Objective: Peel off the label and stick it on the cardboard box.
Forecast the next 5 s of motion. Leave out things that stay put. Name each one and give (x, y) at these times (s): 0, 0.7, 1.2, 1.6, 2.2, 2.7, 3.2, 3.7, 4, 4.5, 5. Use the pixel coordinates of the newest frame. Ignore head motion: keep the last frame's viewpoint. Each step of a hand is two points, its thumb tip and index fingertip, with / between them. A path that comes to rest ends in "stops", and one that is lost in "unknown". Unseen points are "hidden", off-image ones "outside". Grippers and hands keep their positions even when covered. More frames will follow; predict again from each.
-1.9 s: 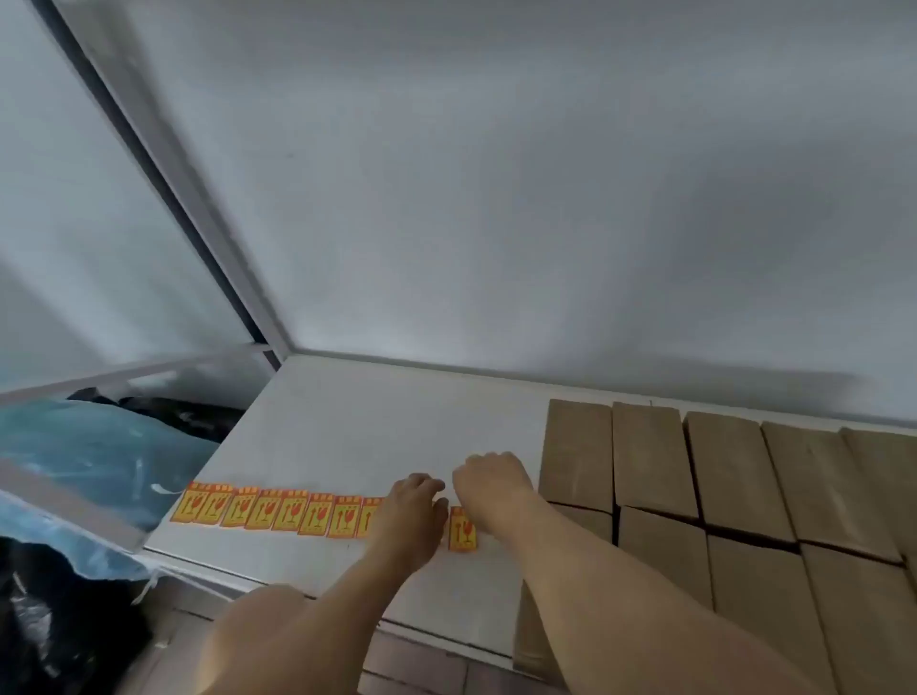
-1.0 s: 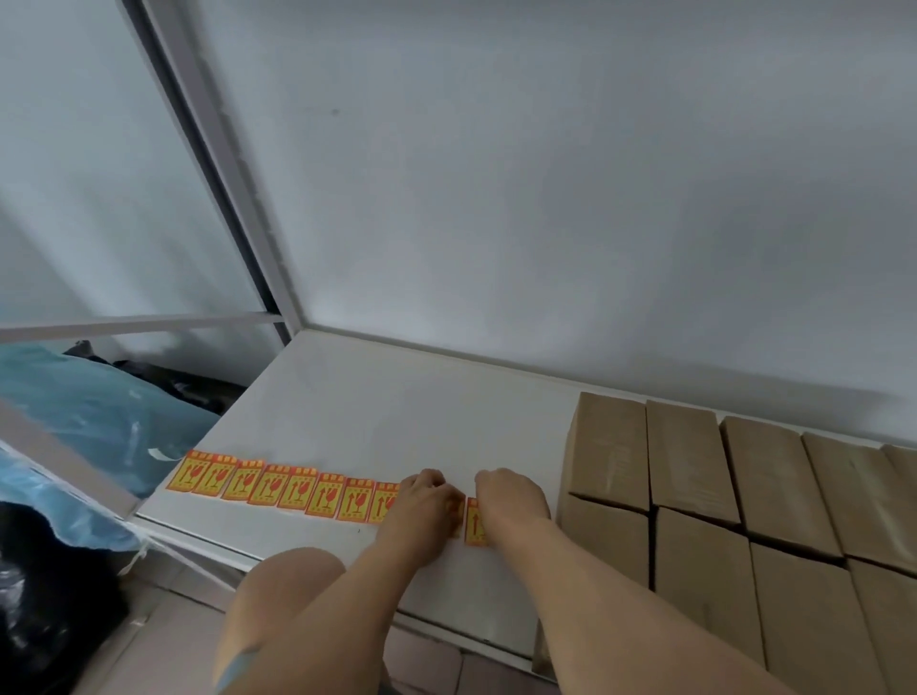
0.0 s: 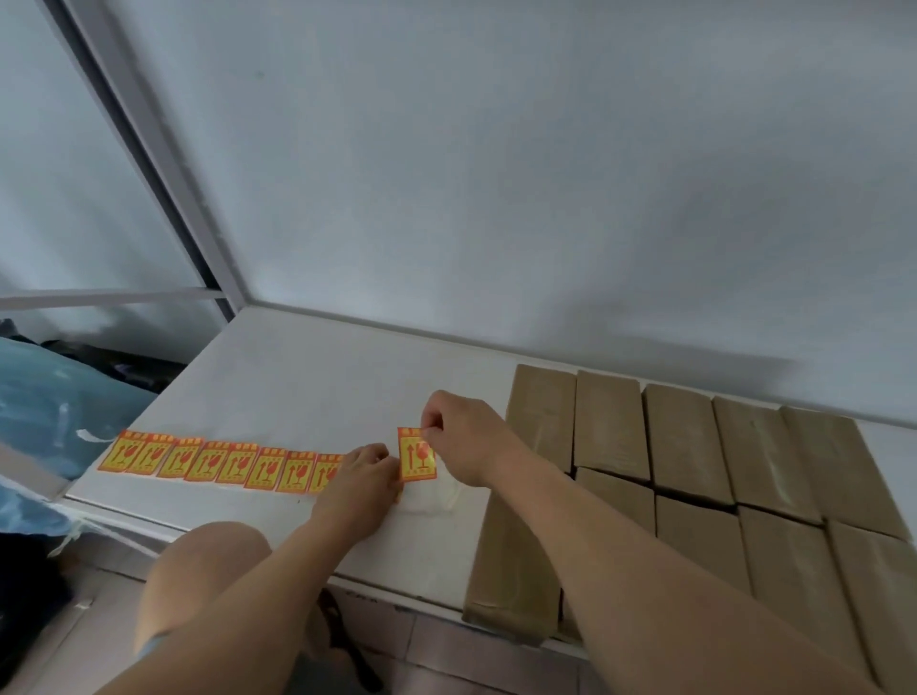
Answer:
yellow and red fragile label: (417, 453) (558, 397) (547, 385) stops
left hand: (398, 474)/(401, 462) (507, 409)/(500, 410) (542, 442)/(528, 418) (543, 442)/(526, 420) (542, 442)/(526, 422) (543, 442)/(528, 425) (542, 443)/(526, 425) (398, 459)/(382, 464) (358, 489)/(345, 491) (369, 491)/(367, 468) (373, 489)/(375, 456)
right hand: (432, 423)/(427, 428) (563, 375)/(564, 373) (551, 367)/(554, 363) (547, 373)/(552, 370) (538, 389)/(539, 369) (529, 397)/(537, 368) (541, 400)/(547, 371) (453, 407)/(448, 401) (395, 446)/(394, 444) (402, 466)/(405, 462) (402, 466)/(410, 460)

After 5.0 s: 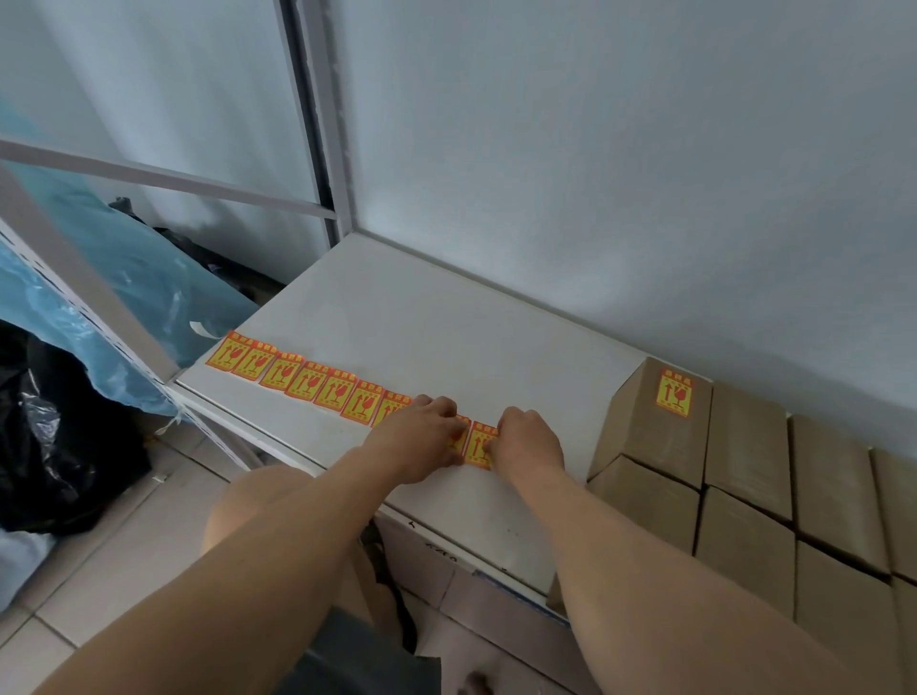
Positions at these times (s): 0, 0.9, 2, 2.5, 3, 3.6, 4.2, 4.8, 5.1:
yellow and red fragile label: (481, 446) (481, 446) (559, 409) (771, 423) (762, 419) (751, 417) (746, 416) (741, 416) (748, 419)
left hand: (468, 450)/(470, 417) (462, 441)/(472, 417) (526, 446)/(526, 412) (710, 441)/(694, 421) (758, 478)/(732, 458) (753, 478)/(730, 458) stops
right hand: (498, 434)/(505, 429) (497, 426)/(503, 416) (574, 391)/(572, 394) (787, 409)/(787, 408) (774, 404)/(779, 404) (753, 407)/(770, 404) (751, 419)/(761, 395) (735, 418)/(735, 389) (738, 422)/(741, 392)

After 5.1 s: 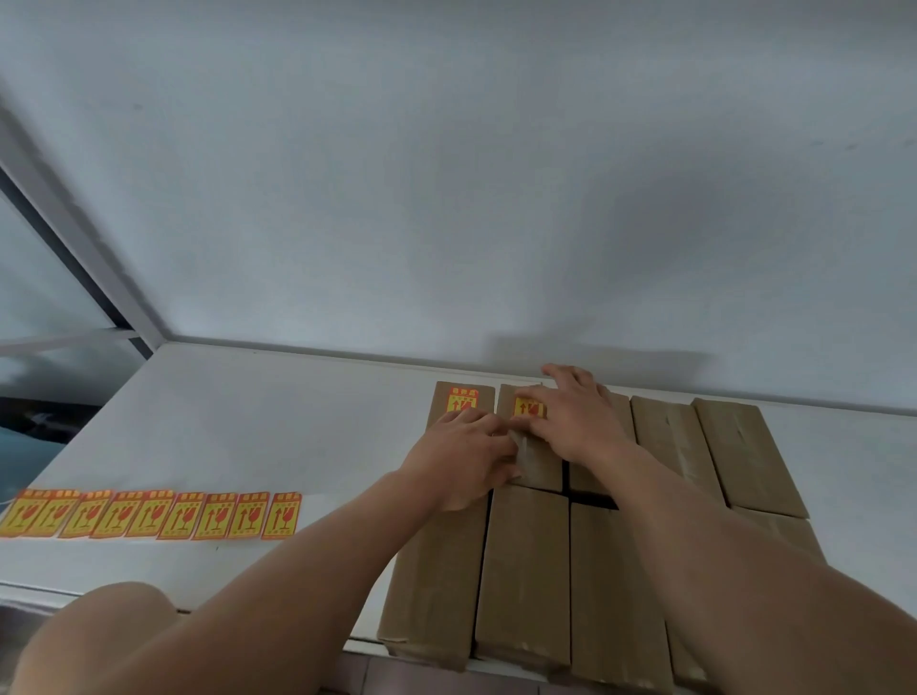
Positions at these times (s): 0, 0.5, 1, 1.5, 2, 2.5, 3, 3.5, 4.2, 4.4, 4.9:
yellow and red fragile label: (282, 514) (282, 514) (282, 514) (282, 514) (282, 515) (280, 518) (276, 515) (289, 509) (445, 439) (516, 426) (605, 414)
left hand: (519, 464)/(512, 451) (500, 454)/(495, 444) (303, 472)/(292, 478) (252, 510)/(256, 491) (258, 509)/(268, 492) (252, 514)/(270, 493) (255, 512)/(272, 487) (253, 514)/(272, 488) (384, 452)/(376, 450) (458, 438)/(449, 430) (567, 450)/(554, 435)
right hand: (512, 415)/(518, 386) (527, 405)/(528, 381) (351, 438)/(358, 430) (292, 500)/(297, 486) (291, 497)/(299, 485) (290, 496)/(293, 488) (280, 497)/(288, 495) (305, 492)/(308, 495) (456, 406)/(452, 414) (526, 399)/(525, 399) (612, 391)/(612, 394)

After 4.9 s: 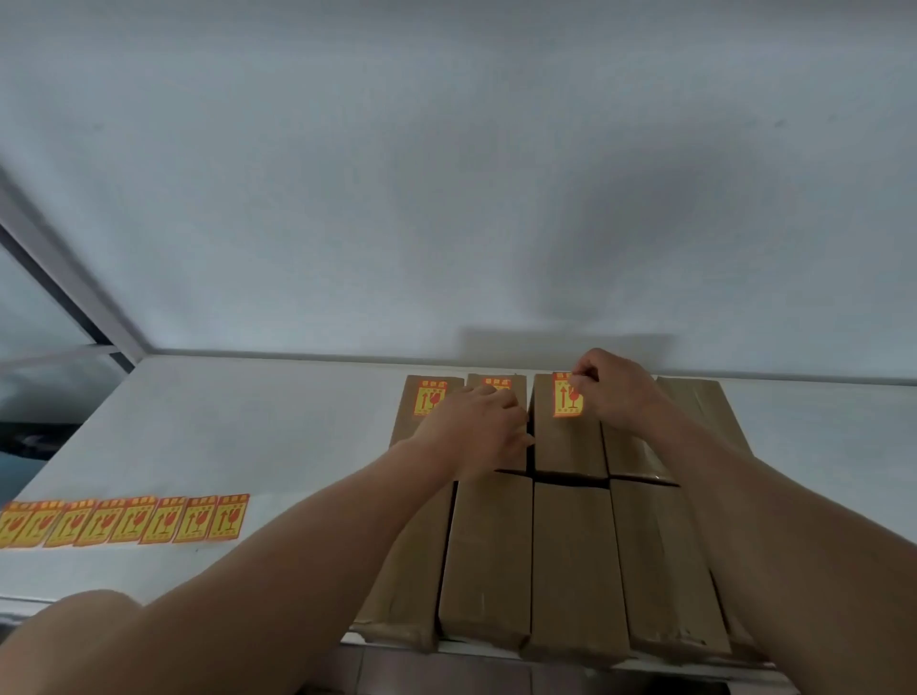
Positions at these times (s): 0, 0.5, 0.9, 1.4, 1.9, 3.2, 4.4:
yellow and red fragile label: (567, 396) (562, 392) (562, 393) (562, 393) (563, 396) hidden (505, 407)
left hand: (528, 432)/(518, 419) (558, 455)/(542, 430) (556, 455)/(545, 429) (555, 457)/(540, 433) (556, 457)/(541, 435) (475, 445)/(470, 433) (210, 504)/(218, 485)
right hand: (573, 374)/(573, 376) (568, 375)/(568, 376) (560, 381)/(566, 376) (560, 384)/(567, 369) (562, 399)/(567, 376) (522, 387)/(521, 384) (240, 497)/(245, 482)

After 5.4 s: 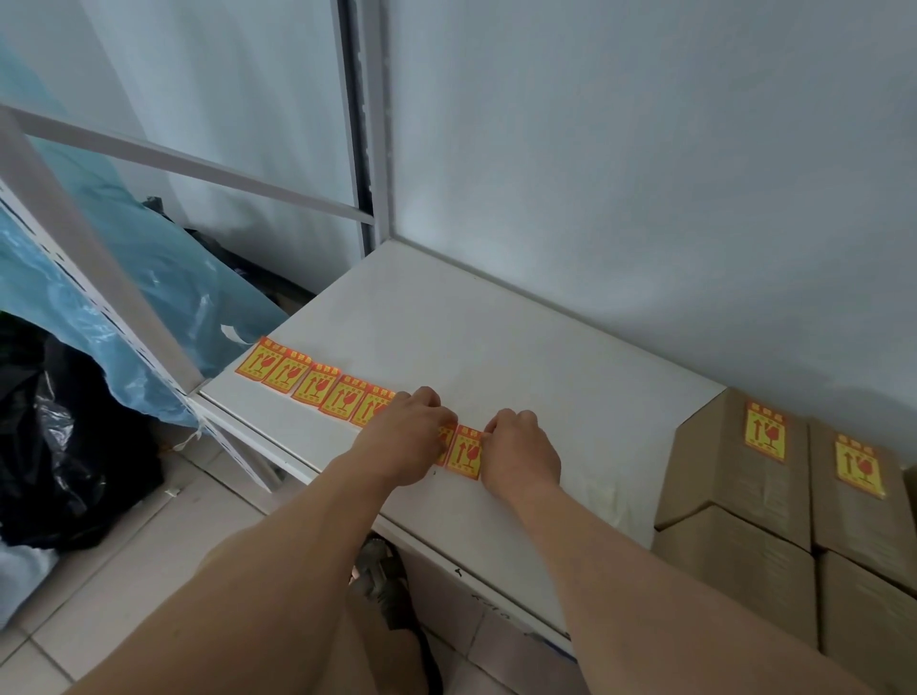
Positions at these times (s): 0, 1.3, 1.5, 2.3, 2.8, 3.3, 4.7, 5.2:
yellow and red fragile label: (464, 451) (465, 453) (465, 452) (464, 455) (494, 457) (722, 488) outside outside
left hand: (449, 433)/(459, 412) (446, 434)/(459, 414) (447, 434)/(460, 416) (445, 436)/(458, 418) (443, 439)/(458, 418) (620, 457)/(620, 418) outside outside
right hand: (483, 436)/(493, 427) (483, 431)/(474, 422) (482, 430)/(473, 422) (484, 439)/(477, 424) (519, 442)/(511, 445) (725, 447)/(709, 456) outside outside

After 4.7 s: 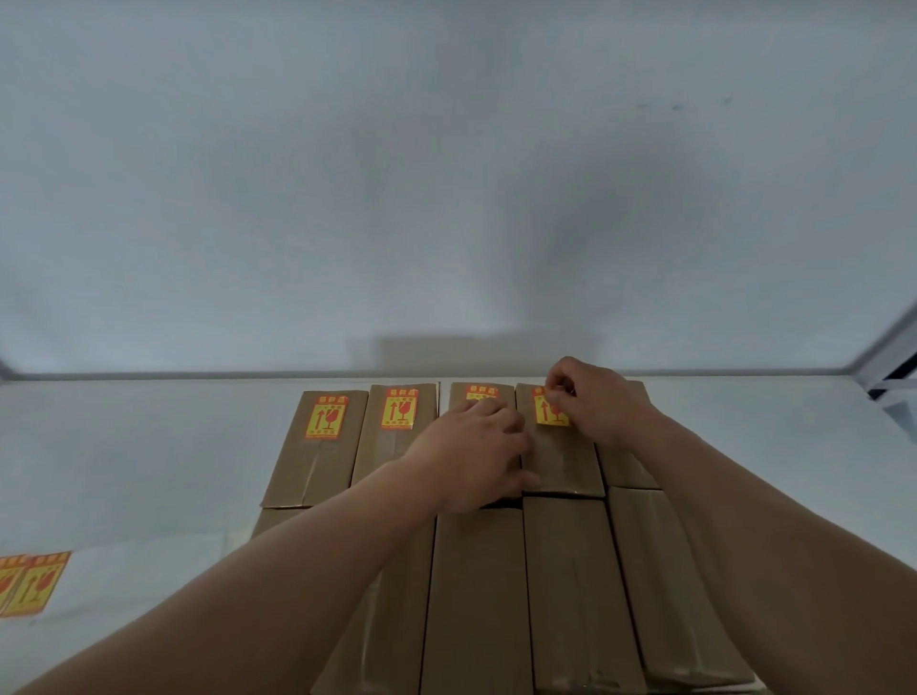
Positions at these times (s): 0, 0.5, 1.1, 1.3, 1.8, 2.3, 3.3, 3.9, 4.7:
yellow and red fragile label: (552, 407) (545, 408) (544, 409) (544, 408) (546, 413) (543, 414) (522, 421) hidden hidden
left hand: (542, 470)/(531, 439) (540, 475)/(528, 443) (538, 477)/(528, 446) (539, 476)/(528, 448) (539, 477)/(527, 447) (536, 478)/(522, 450) (242, 473)/(223, 479) outside (13, 591)/(39, 544)
right hand: (547, 388)/(546, 388) (541, 393)/(543, 389) (536, 398)/(543, 393) (537, 399)/(545, 386) (545, 416)/(546, 391) (525, 420)/(523, 396) (333, 417)/(343, 413) (32, 517)/(50, 508) (46, 552)/(67, 541)

